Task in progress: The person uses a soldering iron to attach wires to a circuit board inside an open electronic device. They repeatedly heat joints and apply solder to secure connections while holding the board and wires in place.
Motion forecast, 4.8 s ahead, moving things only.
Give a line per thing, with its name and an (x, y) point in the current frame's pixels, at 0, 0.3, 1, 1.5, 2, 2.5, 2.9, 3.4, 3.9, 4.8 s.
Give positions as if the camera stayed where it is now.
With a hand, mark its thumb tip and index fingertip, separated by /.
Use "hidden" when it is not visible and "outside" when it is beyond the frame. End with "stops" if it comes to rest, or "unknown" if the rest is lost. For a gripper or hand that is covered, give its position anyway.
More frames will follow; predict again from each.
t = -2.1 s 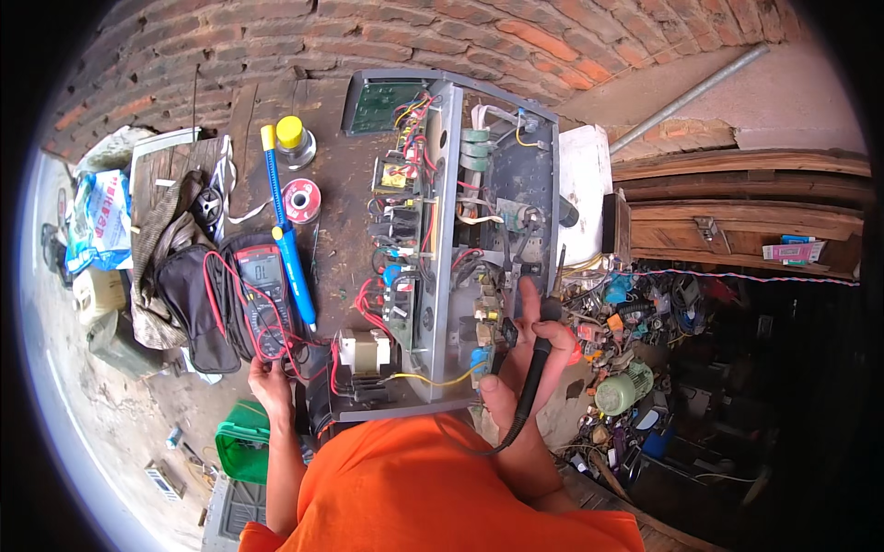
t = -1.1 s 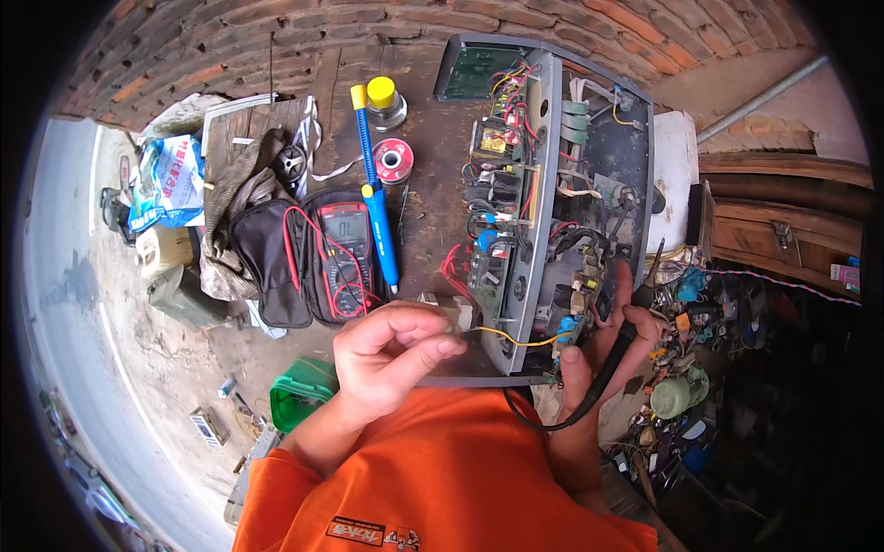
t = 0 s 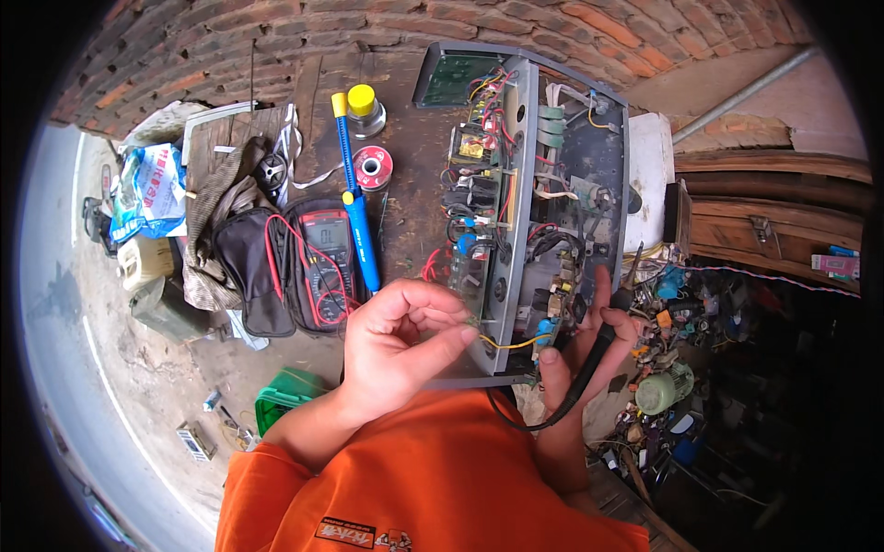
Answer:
black soldering iron: (605, 337) (604, 337) (604, 334) (612, 334) (620, 334) (626, 323) (626, 317) (629, 347) (609, 337) (611, 329)
green circuit board with yellow wire: (561, 301) (559, 302) (559, 297) (568, 311) (580, 319) (585, 327) (585, 327) (591, 337) (564, 326) (564, 321)
left hand: (467, 336)/(458, 308) (472, 341)/(467, 319) (472, 332)/(472, 308) (441, 313)/(439, 298) (384, 285)/(382, 262) (386, 287)/(385, 274) (389, 287)/(387, 273) (360, 247)/(357, 236) (389, 220)/(389, 208) (400, 205)/(400, 195)
right hand: (545, 353)/(611, 306) (546, 351)/(610, 306) (543, 349)/(608, 304) (561, 362)/(615, 310) (596, 370)/(631, 307) (605, 380)/(632, 303) (619, 381)/(646, 300) (598, 381)/(627, 335) (579, 368)/(623, 305) (576, 370)/(620, 297)

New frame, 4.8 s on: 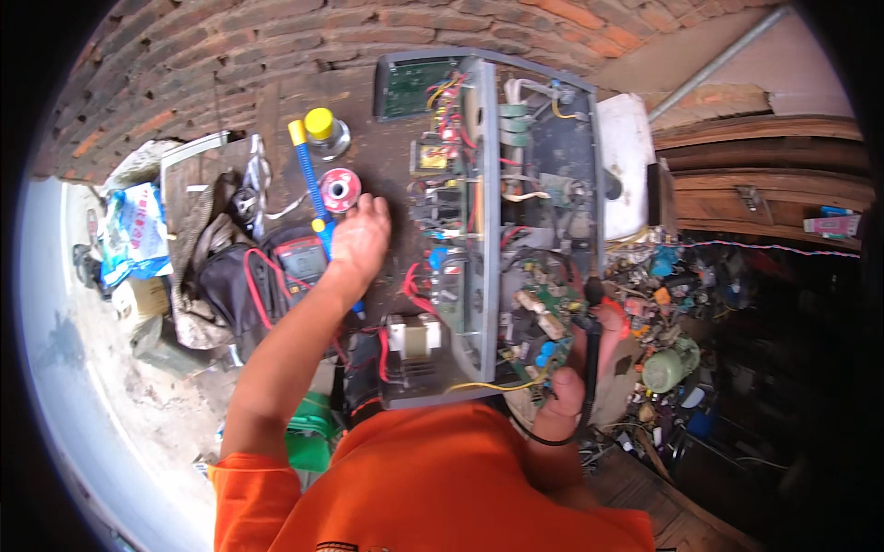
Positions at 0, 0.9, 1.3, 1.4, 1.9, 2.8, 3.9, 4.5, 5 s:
green circuit board with yellow wire: (544, 328) (547, 325) (548, 323) (547, 325) (552, 330) (551, 332) (558, 333) (556, 336) (556, 341)
short thin metal wire: hidden hidden (509, 333) (512, 336) (531, 320) hidden hidden hidden hidden
left hand: (375, 222)/(374, 212) (385, 254)/(388, 241) (480, 336)/(496, 321) (483, 339)/(497, 324) (508, 337)/(518, 316) (525, 320)/(535, 308) (536, 317)/(546, 302) (537, 320)/(546, 302) (539, 326)/(550, 312)

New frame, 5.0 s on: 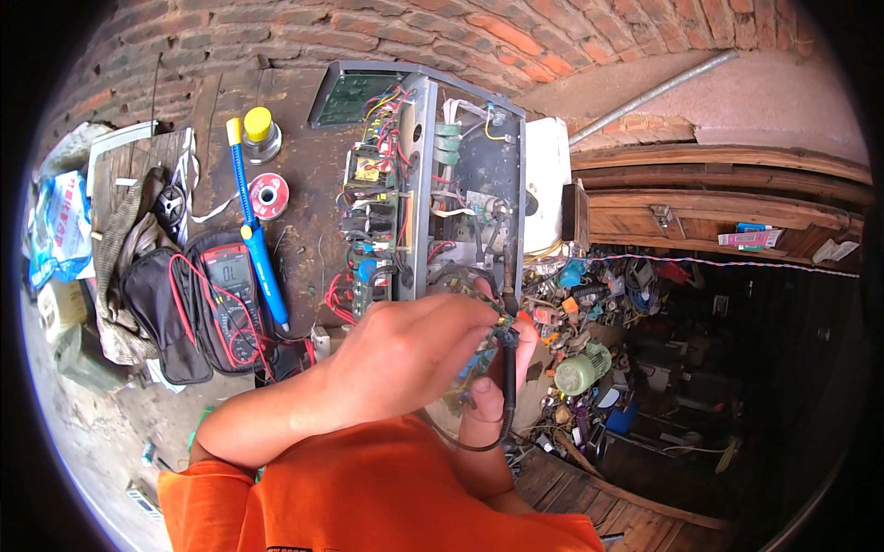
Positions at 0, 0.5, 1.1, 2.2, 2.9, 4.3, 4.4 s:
black soldering iron: (510, 341) (508, 345) (508, 346) (468, 322) (463, 317) (511, 310) (517, 304)
green circuit board with yellow wire: (486, 348) (494, 350) (494, 350) (418, 312) (416, 312) (406, 317) (408, 313)
left hand: (474, 334)/(485, 320) (482, 338)/(492, 321) (481, 336)/(490, 319) (373, 299)/(371, 285) (371, 295)/(370, 284) (358, 285)/(355, 275) (358, 287)/(355, 276)
right hand: (476, 385)/(512, 318) (483, 385)/(510, 322) (480, 386)/(507, 319) (399, 363)/(453, 302) (400, 363)/(447, 300) (520, 329)/(518, 297) (521, 330)/(521, 296)

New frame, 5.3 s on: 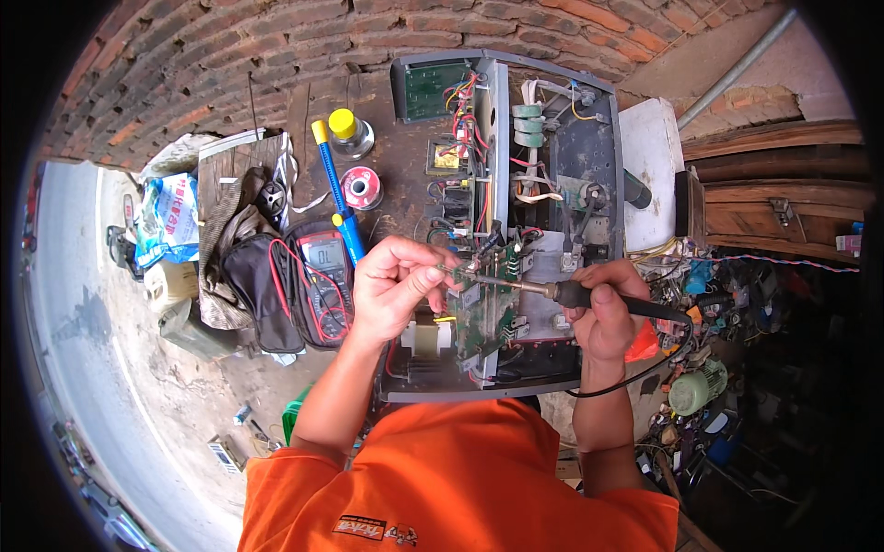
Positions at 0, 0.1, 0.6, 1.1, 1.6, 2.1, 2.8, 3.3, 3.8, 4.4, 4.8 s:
black soldering iron: (583, 295) (583, 295) (581, 295) (574, 293) (574, 292) (579, 292) (580, 291) (580, 292) (587, 293) (612, 303) (643, 320)
green circuit board with yellow wire: (483, 306) (483, 306) (485, 307) (485, 307) (485, 307) (489, 305) (490, 305) (490, 304) (495, 304) (496, 307) (509, 317)
left hand: (436, 271)/(430, 260) (437, 272)/(429, 260) (438, 270)/(433, 259) (435, 269)/(433, 261) (438, 271)/(434, 260) (443, 270)/(437, 260) (444, 267)/(440, 257) (443, 268)/(441, 258) (450, 275)/(445, 266) (480, 295)/(488, 288) (506, 320)/(513, 303)
right hand: (599, 292)/(587, 279) (600, 290)/(587, 280) (600, 286)/(589, 282) (593, 289)/(579, 279) (597, 285)/(581, 279) (598, 287)/(584, 279) (600, 287)/(583, 277) (600, 288)/(583, 278) (607, 286)/(590, 281) (638, 294)/(621, 294) (664, 300)/(651, 303)

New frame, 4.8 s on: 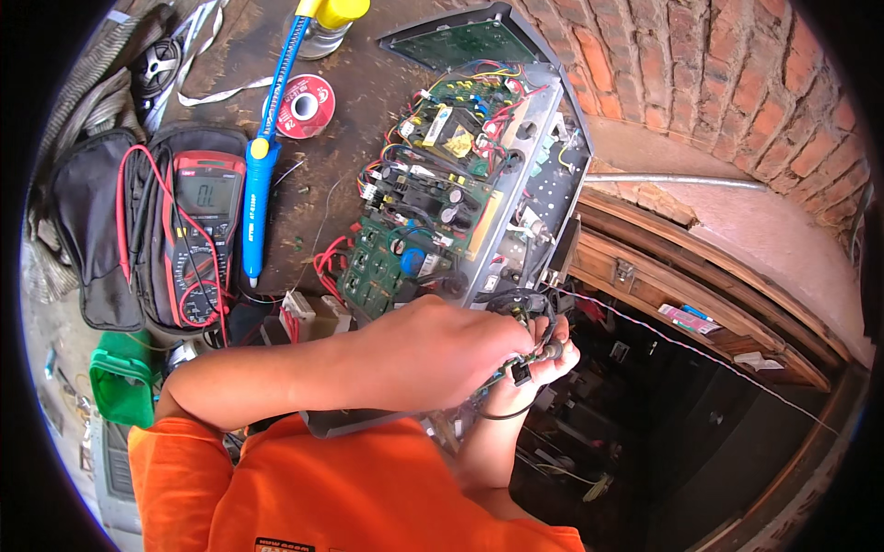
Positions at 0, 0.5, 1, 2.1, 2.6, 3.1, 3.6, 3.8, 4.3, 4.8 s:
black soldering iron: (550, 351) (550, 357) (546, 362) (510, 351) (507, 357) (509, 361) stops
green circuit board with yellow wire: (511, 362) (515, 364) (518, 364) (457, 350) (452, 345) stops
left hand: (503, 362)/(519, 350) (505, 373)/(522, 360) (503, 373)/(524, 360) (424, 312)/(423, 294) (418, 307)/(420, 289) (415, 297)/(414, 279) (415, 293)/(413, 276) (412, 291)/(412, 272) (409, 289)/(414, 271) (415, 293)/(420, 281)
right hand: (573, 341)/(560, 339) (568, 351)/(556, 349) (559, 356)/(544, 354) (527, 353)/(513, 342) (520, 361)/(511, 348) (524, 366)/(511, 350) (528, 369)/(511, 351) stops

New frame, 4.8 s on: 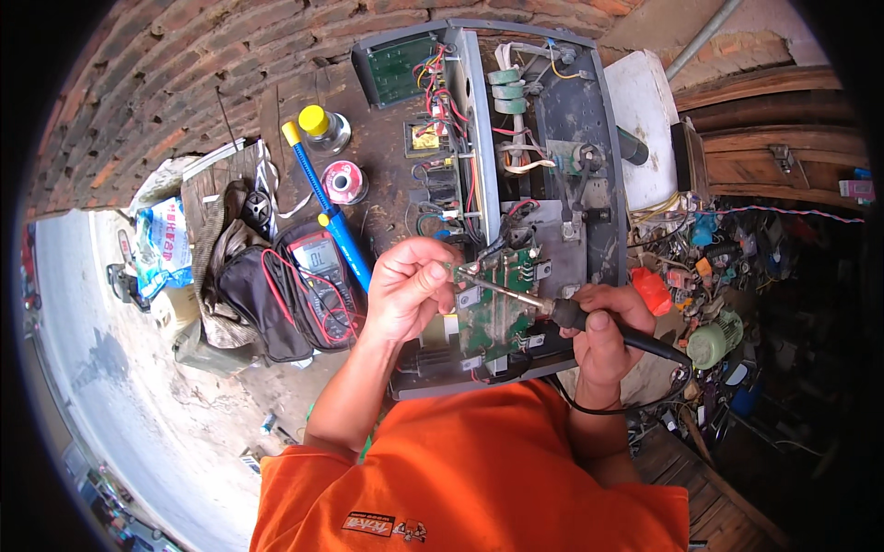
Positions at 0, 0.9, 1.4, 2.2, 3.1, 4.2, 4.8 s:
black soldering iron: (575, 316) (572, 314) (569, 316) (563, 339) (610, 355) (620, 328) (625, 318)
green circuit board with yellow wire: (496, 309) (494, 311) (494, 310) (496, 310) (513, 310) (576, 295) (582, 295)
left hand: (435, 268)/(442, 257) (433, 267)/(444, 259) (436, 266)/(445, 258) (435, 268)/(444, 260) (465, 285)/(470, 277) (567, 271)/(568, 255) (569, 269)/(573, 253)
right hand: (593, 318)/(584, 303) (588, 314)/(583, 301) (587, 320)/(583, 306) (565, 351)/(580, 332) (536, 356)/(601, 329) (570, 327)/(610, 306) (578, 326)/(615, 305)

